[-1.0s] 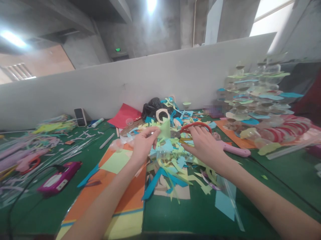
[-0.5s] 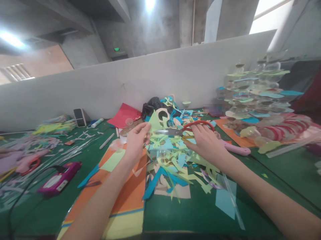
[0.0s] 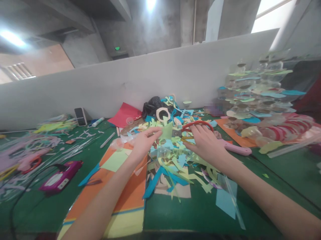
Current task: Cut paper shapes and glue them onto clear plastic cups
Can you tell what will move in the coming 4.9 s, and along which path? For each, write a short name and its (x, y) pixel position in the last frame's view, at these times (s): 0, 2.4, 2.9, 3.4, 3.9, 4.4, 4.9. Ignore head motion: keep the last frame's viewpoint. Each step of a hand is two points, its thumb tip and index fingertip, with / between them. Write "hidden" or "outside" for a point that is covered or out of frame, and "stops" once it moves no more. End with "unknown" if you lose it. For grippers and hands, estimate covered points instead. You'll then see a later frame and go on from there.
light green paper cutout: (167, 131) (152, 120) (158, 123) stops
scissors with red and yellow handles: (186, 132) (185, 141) (184, 142) (184, 143) (184, 145) (183, 146) (180, 145)
left hand: (162, 132)/(162, 132) (156, 127)/(153, 132) (162, 134)/(160, 137) (159, 130)/(158, 138) (161, 131)/(160, 141) (160, 129)/(157, 134) (161, 128)/(156, 134)
right hand: (185, 140)/(188, 131) (175, 149)/(189, 153) (174, 149)/(187, 155) unknown

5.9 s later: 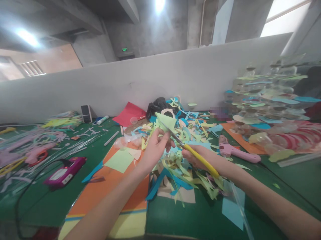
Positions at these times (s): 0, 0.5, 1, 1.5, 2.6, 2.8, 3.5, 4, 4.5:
light green paper cutout: (166, 122) (166, 124) (166, 125) (169, 127) (175, 129) (175, 131) (162, 121) (176, 132) (177, 129)
scissors with red and yellow handles: (187, 147) (189, 146) (190, 146) (190, 146) (192, 147) (192, 147) (204, 131) (196, 136) (196, 137)
left hand: (171, 131)/(164, 137) (172, 132)/(168, 139) (172, 133)/(167, 142) (172, 133)/(167, 143) (172, 131)/(164, 143) (173, 132)/(167, 146) (169, 121)/(168, 125) (180, 148)/(182, 139) (176, 132)/(176, 134)
right hand: (177, 153)/(190, 159) (179, 151)/(191, 159) (179, 153)/(192, 158) (180, 153)/(191, 159) (182, 155)/(192, 160) (181, 154)/(194, 160) (194, 137)/(194, 135) (192, 142)/(197, 144) (198, 144)/(202, 141)

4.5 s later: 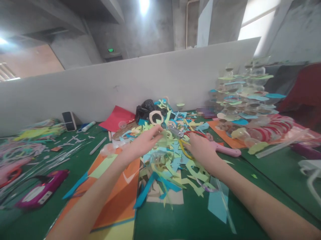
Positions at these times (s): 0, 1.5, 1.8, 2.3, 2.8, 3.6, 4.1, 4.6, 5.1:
light green paper cutout: (164, 133) (164, 138) (167, 146) (177, 138) (174, 140) (175, 141) stops
scissors with red and yellow handles: (184, 138) (188, 156) stops
clear plastic cup: (158, 161) (158, 161) (158, 161) (160, 161) (164, 161) (168, 162) (175, 163) (183, 166) (181, 166)
left hand: (163, 136)/(163, 137) (162, 138)/(159, 133) (158, 138)/(158, 142) (166, 156)/(162, 155) (168, 159)/(170, 161) (173, 167)/(171, 163) (176, 168)/(176, 169) (183, 176)/(183, 177) (172, 151)/(169, 153)
right hand: (187, 144)/(190, 142) (172, 146)/(167, 141) (174, 142)/(169, 140) (182, 131)/(179, 130) (179, 134)/(177, 132) (181, 135)/(178, 133) stops

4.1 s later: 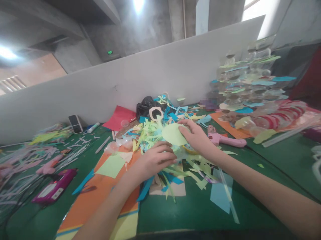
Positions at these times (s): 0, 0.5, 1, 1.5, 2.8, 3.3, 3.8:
light green paper cutout: (174, 135) (175, 135) (175, 135) (168, 142) (160, 137) (160, 139) hidden
pink hot glue gun: (221, 139) (221, 139) (221, 139) hidden (216, 146) (209, 158) (207, 159)
clear plastic cup: (176, 157) (184, 160) stops
left hand: (176, 162)/(176, 162) (183, 169)/(183, 170) (171, 145)/(169, 147) (164, 138)/(163, 135) (157, 135)/(157, 132) (156, 134)/(156, 132) unknown
right hand: (180, 127)/(178, 126) (181, 127)/(178, 126) (181, 127)/(178, 125) (200, 138)/(196, 137) (207, 155)/(216, 168) (202, 171)/(198, 170) (197, 168)/(187, 158)

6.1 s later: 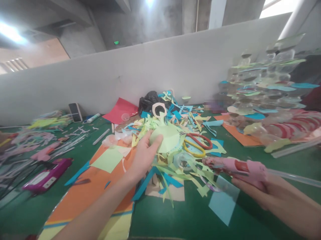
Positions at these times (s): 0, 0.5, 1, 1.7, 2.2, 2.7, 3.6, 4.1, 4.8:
light green paper cutout: (166, 139) (165, 138) (165, 138) (165, 138) (165, 139) (165, 139) (165, 138) (173, 146) (189, 155)
pink hot glue gun: (238, 169) hidden hidden (216, 155) (225, 164) (234, 173) (230, 167) (229, 154) (241, 163)
left hand: (162, 134)/(161, 132) (162, 134)/(160, 131) (163, 135)/(162, 131) (163, 135)/(162, 132) (162, 135)/(161, 132) (162, 135)/(161, 132) (157, 133)/(155, 130) (167, 138)/(164, 139) (176, 140)/(174, 146)

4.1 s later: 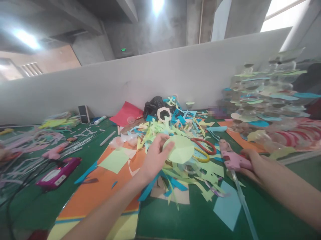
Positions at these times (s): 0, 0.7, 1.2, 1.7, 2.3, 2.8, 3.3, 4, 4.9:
light green paper cutout: (179, 149) (194, 158) (191, 163) (191, 166) (191, 166) (192, 165) (191, 168) (192, 166) (192, 165)
pink hot glue gun: (234, 160) (244, 167) stops
left hand: (173, 141)/(170, 142) (182, 143)/(180, 149) (180, 150)/(179, 153) (181, 152)/(179, 156) (181, 153)/(180, 157) (181, 154)/(180, 157) (182, 148)/(180, 157) (186, 147)/(187, 153) (188, 151)/(185, 155)
right hand: (237, 165)/(241, 165) (201, 148)/(214, 161) (204, 157)/(205, 166) (213, 168)/(206, 168) (214, 169)/(207, 170) (213, 168)/(208, 170) (207, 161)/(206, 168) (212, 181)/(211, 188) (206, 179)/(204, 185)

